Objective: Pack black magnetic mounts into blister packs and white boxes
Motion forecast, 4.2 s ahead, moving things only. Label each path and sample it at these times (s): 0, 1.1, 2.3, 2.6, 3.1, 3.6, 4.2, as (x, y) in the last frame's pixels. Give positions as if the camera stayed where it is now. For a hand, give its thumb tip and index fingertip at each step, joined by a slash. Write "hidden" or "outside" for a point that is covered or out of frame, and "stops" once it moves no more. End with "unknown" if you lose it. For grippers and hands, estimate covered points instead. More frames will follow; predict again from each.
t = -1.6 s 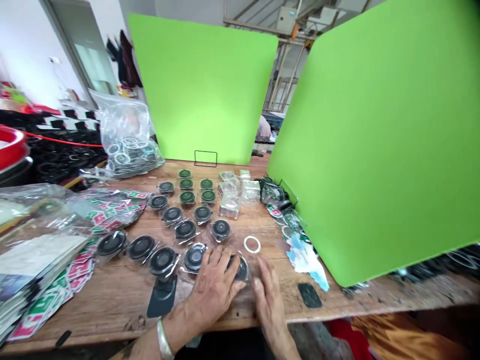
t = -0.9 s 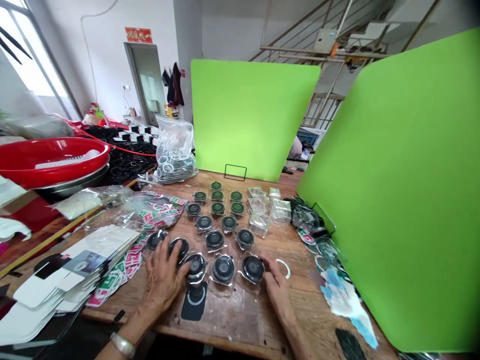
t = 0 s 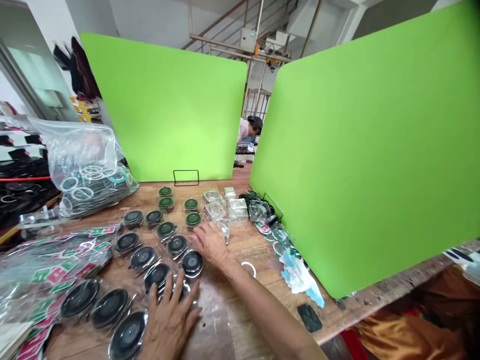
stack of large clear blister trays: (220, 232) (242, 275) stops
large clear blister tray: hidden hidden (204, 302) (205, 303) (206, 295) (205, 290) hidden
small clear blister tray: hidden (226, 223) (218, 233) (220, 227) (223, 237) (224, 241) (224, 241)
black mount in blister pack: (180, 290) (174, 267) (175, 268) (175, 269) stops
left hand: (193, 306)/(201, 283) (189, 271)/(193, 254) (191, 288)/(192, 291) (193, 287)/(193, 289) (209, 318)/(210, 306) (208, 305)/(208, 294) (234, 260)/(232, 254)
right hand: (193, 240)/(195, 236) (259, 223)/(258, 216) (230, 232)/(223, 227) (220, 253)/(219, 253) (224, 236)/(224, 237) (267, 219)/(268, 215) (275, 224)/(273, 223)

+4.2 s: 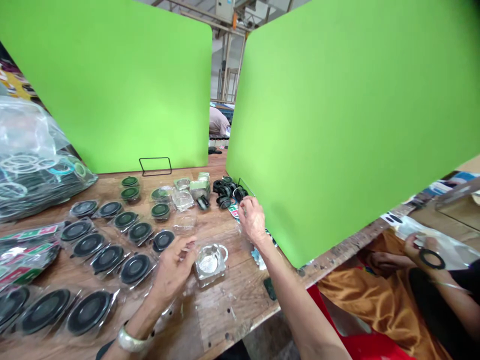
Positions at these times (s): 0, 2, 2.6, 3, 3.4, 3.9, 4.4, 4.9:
stack of large clear blister trays: (209, 264) (209, 264) (209, 264) (206, 266) (182, 279) (182, 276) (190, 275) (181, 272)
large clear blister tray: hidden (157, 296) (165, 294) (153, 301) (135, 312) (133, 313) (142, 305) (142, 305)
large black magnetic mount: hidden (78, 302) (152, 293) (145, 302) stops
left hand: (195, 247)/(196, 242) (95, 289)/(88, 277) (158, 297)/(156, 272) (159, 310)/(156, 291) (171, 298)/(178, 284) (177, 292)/(175, 282) (199, 279)/(200, 255) (200, 216)/(197, 194)
right hand: (243, 207)/(241, 207) (213, 281)/(209, 273) (174, 287)/(174, 301) (212, 295)/(207, 279) (199, 252)/(188, 247) (231, 227)/(230, 220) (251, 224)/(246, 224) (223, 203)/(228, 194)

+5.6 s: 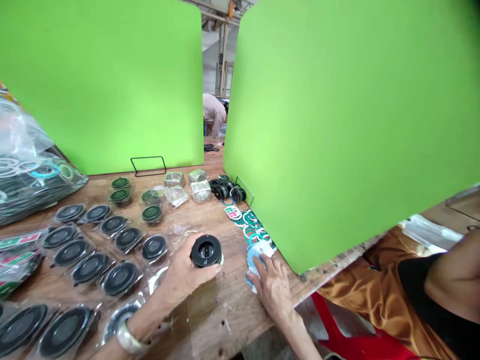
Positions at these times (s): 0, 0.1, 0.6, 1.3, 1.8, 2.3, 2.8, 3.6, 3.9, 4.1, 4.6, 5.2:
blue and white cloth: (257, 260) (260, 269) (253, 259) (255, 280) (260, 271) (260, 271) (260, 271) (224, 288) (247, 268) (254, 251) (260, 243) (260, 243)
black magnetic mount: (205, 251) (212, 266) (209, 268) (182, 225) (179, 224) (175, 224) stops
black magnetic mount: hidden hidden hidden hidden hidden (230, 196) (215, 263) (213, 296) (195, 267) (188, 239) (185, 241) (181, 245)
black magnetic mount: hidden hidden hidden hidden hidden hidden hidden hidden hidden hidden (227, 192) (207, 252)
white ring: (215, 260) (215, 260) (215, 260) (215, 260) (215, 260) (215, 260) (209, 247) (215, 257) (217, 261) stops
left hand: (219, 264)/(212, 240) (223, 281)/(218, 258) (214, 279)/(219, 271) (186, 221)/(184, 213) (180, 237)/(181, 222) (200, 244)/(201, 231) (229, 278)/(227, 258) (226, 295)/(227, 272) (199, 285)/(202, 256) (187, 250)/(190, 229) (199, 254)/(200, 232) (217, 264)/(217, 246)
right hand: (252, 266)/(253, 258) (264, 273)/(261, 272) (252, 252)/(252, 246) (239, 239)/(241, 237) (240, 196)/(238, 190) (232, 203)/(233, 198) (227, 276)/(231, 248) (231, 291)/(227, 284) (246, 250)/(248, 246) (246, 265)/(247, 252) (219, 205)/(223, 194) (231, 254)/(228, 252)

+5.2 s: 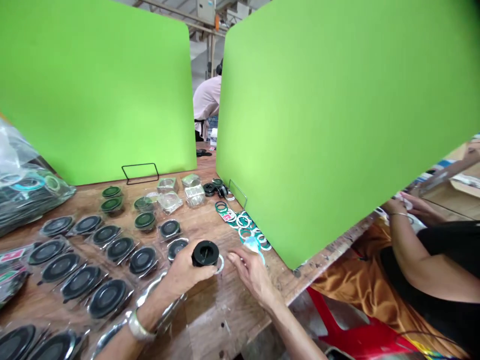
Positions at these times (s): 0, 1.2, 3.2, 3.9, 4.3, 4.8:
black magnetic mount: (205, 254) (240, 274) (196, 227) stops
stack of small clear blister trays: (169, 202) (169, 202) (168, 195) (201, 277) (197, 319) (196, 317)
left hand: (214, 264)/(214, 247) (174, 199)/(166, 189) unknown
right hand: (228, 255)/(225, 253) (234, 275)/(233, 262) (168, 197)/(171, 199) (212, 261)/(208, 255) (194, 308)/(190, 312) (193, 331)/(188, 355)

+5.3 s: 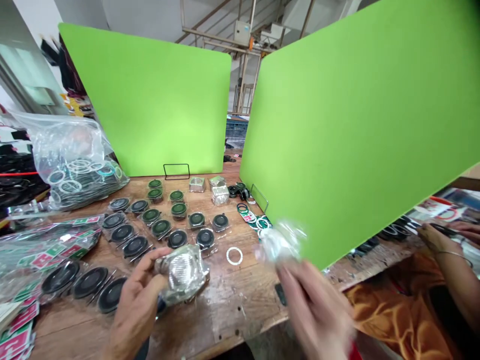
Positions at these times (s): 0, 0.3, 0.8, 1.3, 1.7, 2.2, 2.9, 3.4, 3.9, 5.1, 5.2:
stack of small clear blister trays: (182, 274) (211, 272) (217, 270) (202, 274) (208, 279) (208, 273) (216, 285) (220, 282) (205, 269) (211, 270) (211, 270)
small clear blister tray: (281, 243) (246, 235) stops
left hand: (173, 274)/(171, 252) (215, 294)/(211, 264) (218, 297)/(224, 275) (198, 281)/(193, 254) (210, 296)/(205, 268) (207, 298)/(208, 261) (222, 300)/(214, 257) (229, 315)/(218, 259) (189, 273)/(202, 248) (215, 285)/(212, 255) (215, 285)/(212, 255)
right hand: (270, 269)/(262, 271) (203, 279)/(199, 283) (212, 283)/(205, 292) (235, 254)/(234, 249) (208, 282)/(203, 285) (210, 292)/(207, 304) (217, 284)/(216, 281) unknown

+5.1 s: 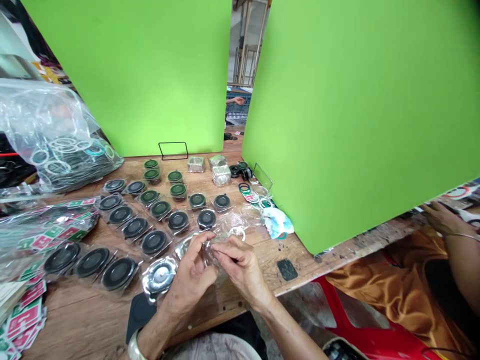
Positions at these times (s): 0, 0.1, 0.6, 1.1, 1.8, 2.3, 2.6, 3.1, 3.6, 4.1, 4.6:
blue and white cloth: (277, 222) (277, 222) (277, 222) (277, 222) (277, 222) (277, 222) (277, 222) (282, 241) (246, 270) (289, 255) (285, 252)
stack of small clear blister trays: (213, 251) (213, 251) (214, 254) (199, 250) (232, 259) stops
pair of black magnetic mounts: hidden hidden hidden hidden (246, 169) (238, 168) (221, 253) (234, 252) (221, 261) (239, 255) (219, 230)
left hand: (218, 266)/(214, 236) (218, 265)/(214, 236) (211, 261)/(219, 237) (188, 247)/(192, 223) (232, 272)/(241, 265) (209, 238)/(211, 231) (221, 250)/(216, 244) (243, 266)/(234, 235) (214, 238)/(217, 242) (243, 268)/(243, 251) (213, 235)/(210, 219)
right hand: (215, 252)/(209, 247) (214, 255)/(208, 249) (219, 257)/(208, 253) (284, 244)/(277, 250) (246, 185)/(247, 189) (238, 178)/(240, 169) (247, 235)/(240, 224) (274, 251)/(270, 248) (255, 276)/(247, 263) (291, 250)/(288, 248) (286, 249)/(291, 242)

